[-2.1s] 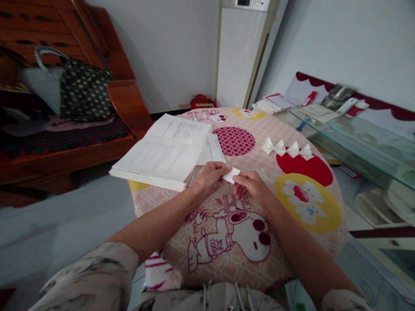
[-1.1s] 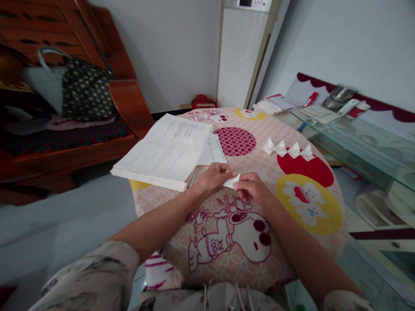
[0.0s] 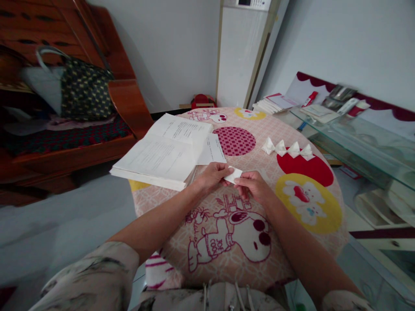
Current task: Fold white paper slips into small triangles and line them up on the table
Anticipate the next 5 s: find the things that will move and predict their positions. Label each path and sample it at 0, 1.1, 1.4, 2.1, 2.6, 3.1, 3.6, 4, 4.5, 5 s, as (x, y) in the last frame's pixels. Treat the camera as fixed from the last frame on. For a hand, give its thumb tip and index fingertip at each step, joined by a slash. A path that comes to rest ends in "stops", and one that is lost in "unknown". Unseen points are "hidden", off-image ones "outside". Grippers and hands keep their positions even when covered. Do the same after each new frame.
folded white paper slip: (234, 175) (235, 185) (236, 183) (235, 184) (234, 183) (235, 183) (235, 184) (235, 183) (236, 184) (236, 176)
left hand: (237, 169)/(234, 177) (230, 190)/(237, 187) (233, 188)/(235, 190) (228, 179)/(227, 182) (228, 178)/(225, 182) (228, 177)/(224, 178) (234, 181)/(230, 178) (234, 182)/(230, 178) (234, 179)/(231, 182) (235, 172)/(233, 174)
right hand: (234, 180)/(236, 187) (240, 190)/(237, 187) (238, 191)/(237, 188) (242, 183)/(242, 188) (241, 182)/(242, 187) (240, 181)/(242, 185) (241, 181)/(242, 185) (241, 181)/(242, 185) (240, 179)/(244, 184) (243, 173)/(244, 180)

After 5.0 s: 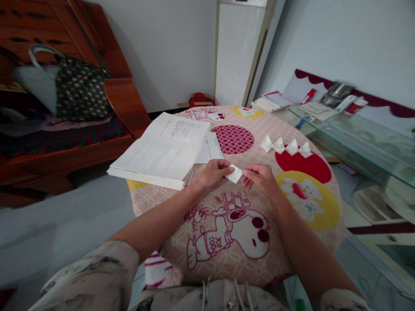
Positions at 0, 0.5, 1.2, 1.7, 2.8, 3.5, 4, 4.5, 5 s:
folded white paper slip: (235, 174) (234, 179) (239, 178) (235, 178) (235, 177) (243, 171) (232, 167) (236, 179) (233, 183)
left hand: (233, 170)/(232, 172) (236, 174)/(233, 176) (235, 179)/(234, 182) (236, 179)/(236, 181) (233, 179)/(234, 180) (229, 172)/(234, 169) (234, 166)/(234, 168) (234, 177)/(236, 175) (227, 180)/(231, 180)
right hand: (241, 171)/(243, 178) (237, 175)/(238, 179) (240, 174)/(241, 178) (235, 179)/(238, 182) (240, 177)/(241, 182) (245, 171)/(248, 176) (238, 173)/(233, 173) (238, 175)/(242, 181) (237, 179)/(238, 181)

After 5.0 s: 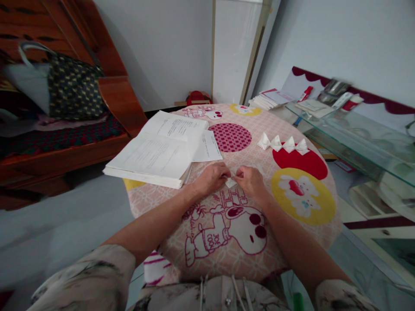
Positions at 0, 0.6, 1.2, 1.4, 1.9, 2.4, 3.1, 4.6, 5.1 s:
right hand: (234, 177)/(236, 179) (231, 187)/(235, 187) (237, 181)/(238, 186) stops

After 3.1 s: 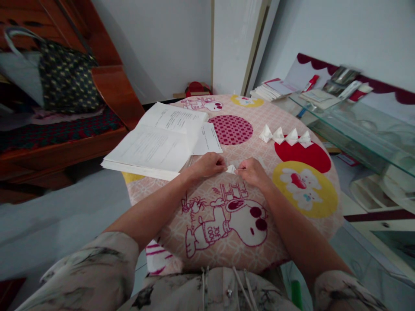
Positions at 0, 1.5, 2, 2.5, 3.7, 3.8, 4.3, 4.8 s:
left hand: (225, 168)/(222, 171) (221, 167)/(221, 170) (222, 167)/(222, 168) (231, 171)/(227, 175) (229, 173)/(227, 175) (230, 173)/(227, 176) (233, 173)/(229, 176) (232, 170)/(228, 173)

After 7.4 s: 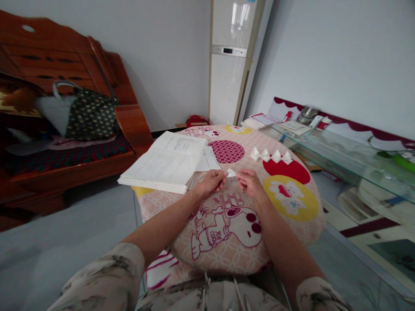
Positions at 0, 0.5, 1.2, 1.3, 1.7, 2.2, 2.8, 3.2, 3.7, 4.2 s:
left hand: (230, 171)/(224, 183) (225, 166)/(228, 177) (229, 171)/(228, 174) (229, 171)/(229, 174) (228, 171)/(230, 170) (229, 173)/(228, 167) (230, 175)/(229, 163) (231, 177)/(228, 163) (229, 181)/(228, 166) (225, 183)/(227, 176)
right hand: (236, 174)/(239, 180) (234, 174)/(235, 178) (234, 172)/(232, 173) (234, 173)/(232, 173) (234, 174)/(232, 172) (234, 173)/(232, 170) (231, 177)/(229, 175) (231, 178)/(229, 176) (229, 179)/(227, 178) (232, 183)/(230, 177)

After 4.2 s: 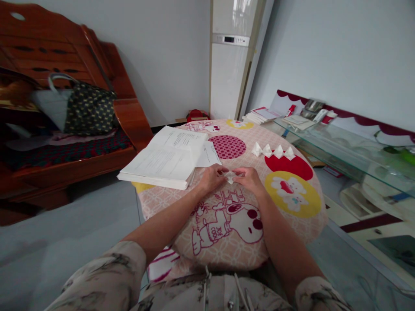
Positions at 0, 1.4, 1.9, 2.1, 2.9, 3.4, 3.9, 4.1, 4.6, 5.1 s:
right hand: (233, 179)/(231, 173) (239, 175)/(234, 175) (242, 174)/(236, 175) (244, 174)/(238, 174) (245, 175)/(240, 174) (241, 174)/(234, 175) (234, 175)/(233, 178) (236, 177)/(232, 176) (233, 178)/(230, 179) (230, 178)/(229, 178)

